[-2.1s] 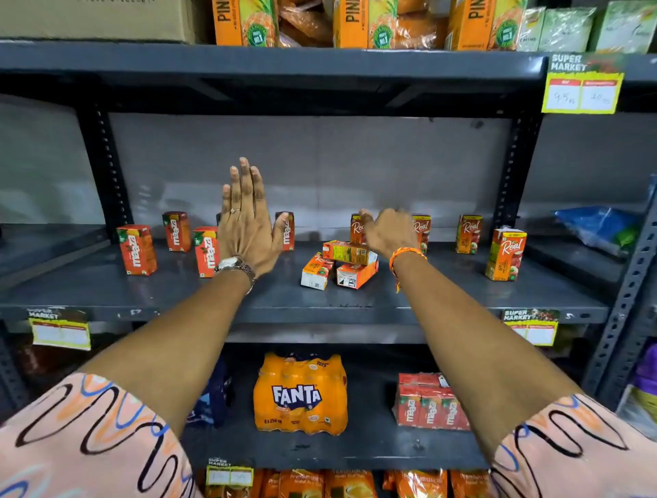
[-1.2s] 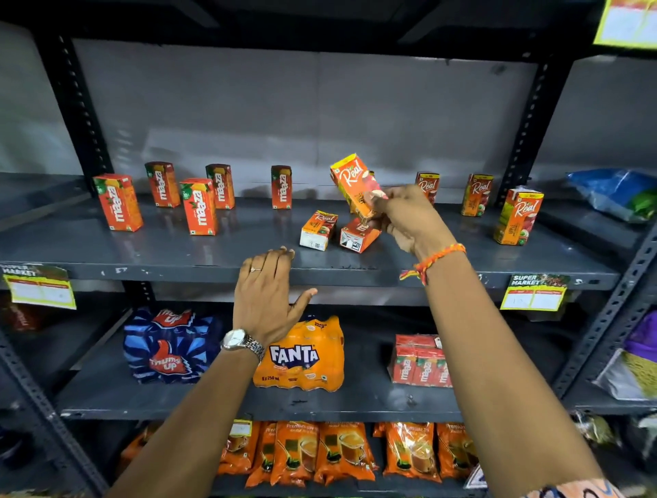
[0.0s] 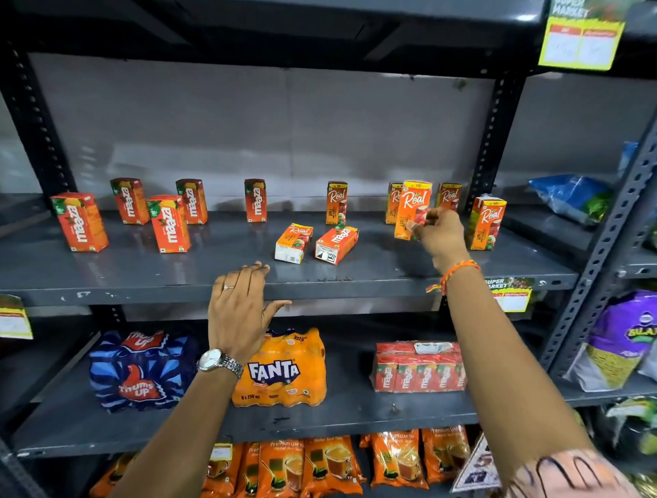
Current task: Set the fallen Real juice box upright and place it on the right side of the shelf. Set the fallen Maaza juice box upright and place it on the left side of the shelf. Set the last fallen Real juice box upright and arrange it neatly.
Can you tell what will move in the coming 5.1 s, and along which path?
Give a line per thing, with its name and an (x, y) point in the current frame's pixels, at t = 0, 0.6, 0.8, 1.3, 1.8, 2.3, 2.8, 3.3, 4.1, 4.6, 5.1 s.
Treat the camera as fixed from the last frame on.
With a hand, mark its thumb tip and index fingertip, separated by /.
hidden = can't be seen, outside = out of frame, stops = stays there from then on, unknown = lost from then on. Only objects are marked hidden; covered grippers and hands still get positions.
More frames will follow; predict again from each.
red Maaza juice box: (337, 244) (337, 244) (337, 244) (322, 233) (345, 218) (396, 181) (324, 194) (234, 214) (240, 222) stops
orange Real juice box: (294, 242) (294, 242) (294, 242) (294, 242) (294, 242) (294, 242) (294, 242) (294, 242) (294, 242) (271, 238) (311, 204)
left hand: (286, 296)/(260, 270) (287, 296)/(260, 270) (286, 296)/(259, 270) (284, 296)/(258, 269) (285, 295)/(260, 270) (287, 297)/(259, 271) (216, 299)/(187, 272) (203, 302)/(180, 276) (205, 299)/(181, 276) (204, 299)/(181, 277) (241, 301)/(204, 275)
right hand: (407, 222)/(414, 217) (408, 230)/(426, 232) (337, 227)/(359, 245) (318, 241)/(340, 235) (356, 236)/(354, 232) (406, 219)/(407, 197) (303, 230)/(306, 215) (239, 230)/(246, 220) (269, 232)/(298, 238) (277, 242)/(284, 244) (324, 214)/(322, 214)

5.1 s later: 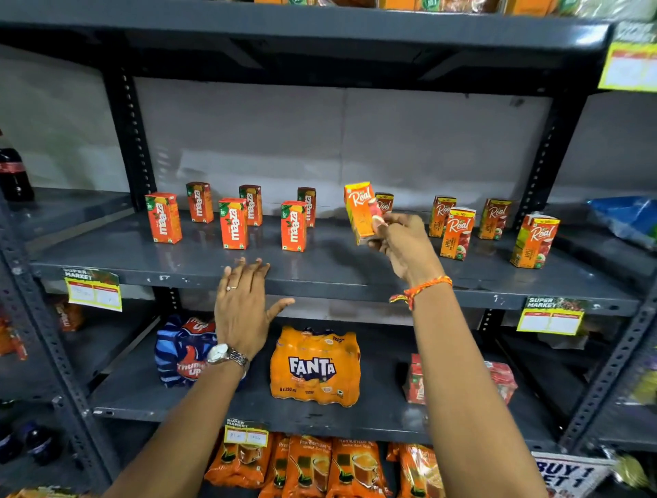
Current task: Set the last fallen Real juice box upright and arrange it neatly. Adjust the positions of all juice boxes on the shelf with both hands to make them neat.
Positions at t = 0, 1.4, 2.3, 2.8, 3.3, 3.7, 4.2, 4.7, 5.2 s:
red Maaza juice box: (294, 226) (294, 226) (294, 226) (294, 226) (294, 226) (294, 226) (294, 226) (294, 226) (295, 240)
orange Real juice box: (362, 213) (389, 231) stops
red Maaza juice box: (234, 224) (234, 224) (234, 224) (234, 224) (234, 224) (234, 224) (234, 224) (234, 224) (235, 238)
left hand: (293, 296)/(261, 271) (334, 300)/(317, 272) (397, 254)/(384, 245) (397, 254)/(382, 242) (397, 255)/(375, 237) (391, 281)/(358, 265) (391, 280)/(355, 264) (262, 259)/(258, 251) (227, 257)/(225, 251)
right hand: (373, 223)/(371, 222) (388, 251)/(391, 244) (461, 254)/(464, 240) (466, 255)/(465, 240) (467, 254)/(469, 240) (511, 254)/(550, 244) (514, 249)/(571, 233) (327, 247)/(335, 223) (298, 260)/(302, 250)

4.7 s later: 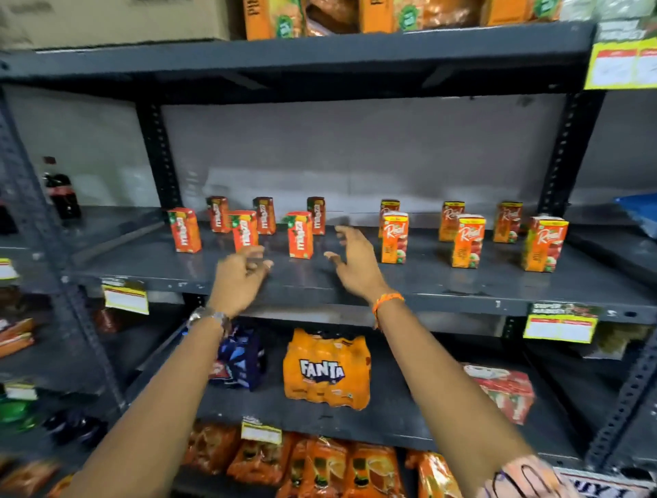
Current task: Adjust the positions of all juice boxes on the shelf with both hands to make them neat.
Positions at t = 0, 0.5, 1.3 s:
red Maaza juice box: (300, 234) (304, 248) (312, 234)
red Maaza juice box: (244, 231) (249, 247) (253, 233)
left hand: (268, 266)/(265, 259) (241, 264)/(240, 259) (246, 249)/(243, 239)
right hand: (329, 255)/(338, 231) (306, 266)/(311, 257) (314, 251)/(320, 245)

